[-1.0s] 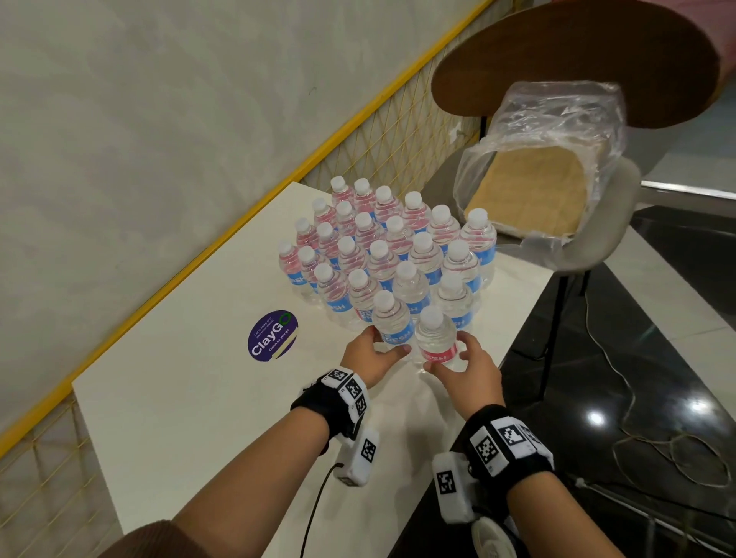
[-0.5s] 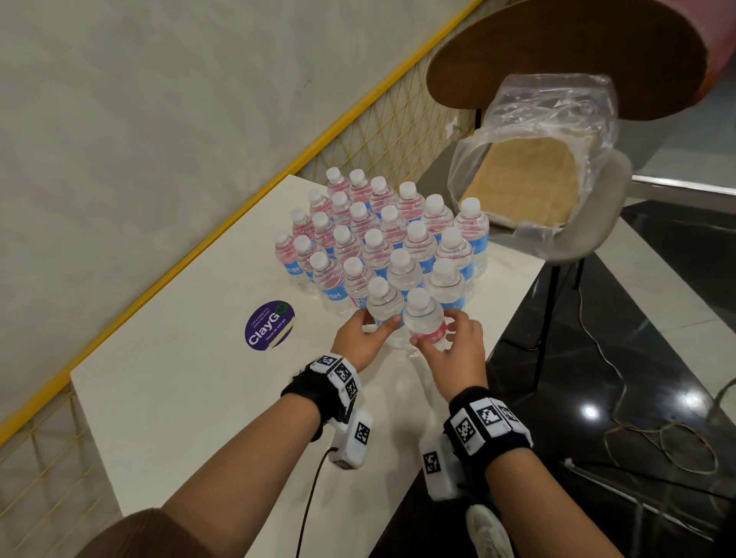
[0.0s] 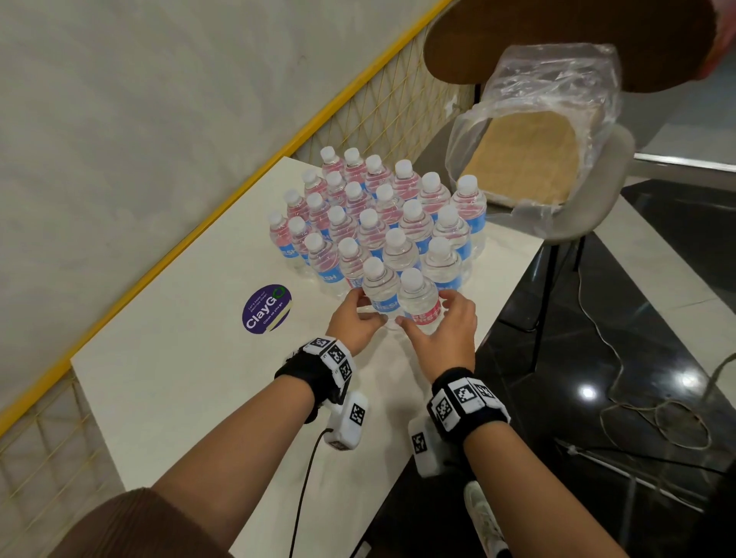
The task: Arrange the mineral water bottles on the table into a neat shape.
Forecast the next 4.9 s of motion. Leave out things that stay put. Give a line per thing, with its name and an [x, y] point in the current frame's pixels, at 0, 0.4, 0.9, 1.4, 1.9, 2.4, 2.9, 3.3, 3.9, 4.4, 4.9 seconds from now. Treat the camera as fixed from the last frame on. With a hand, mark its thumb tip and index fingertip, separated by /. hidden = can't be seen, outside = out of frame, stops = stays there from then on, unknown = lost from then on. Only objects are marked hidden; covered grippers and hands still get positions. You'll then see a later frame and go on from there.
left hand: [386, 316]/[375, 291] [386, 312]/[374, 291] [386, 308]/[374, 292] [397, 299]/[384, 292] [396, 300]/[385, 297] [392, 303]/[381, 295] [389, 302]/[382, 296] [390, 303]/[382, 293] [393, 292]/[330, 239] [390, 295]/[337, 241] [389, 294]/[336, 241]
right hand: [401, 318]/[438, 294] [420, 319]/[441, 297] [422, 317]/[442, 288] [414, 318]/[440, 286] [413, 315]/[439, 286] [417, 316]/[440, 284] [420, 315]/[441, 287] [419, 314]/[441, 286] [411, 301]/[467, 253] [407, 301]/[455, 250] [405, 301]/[453, 251]

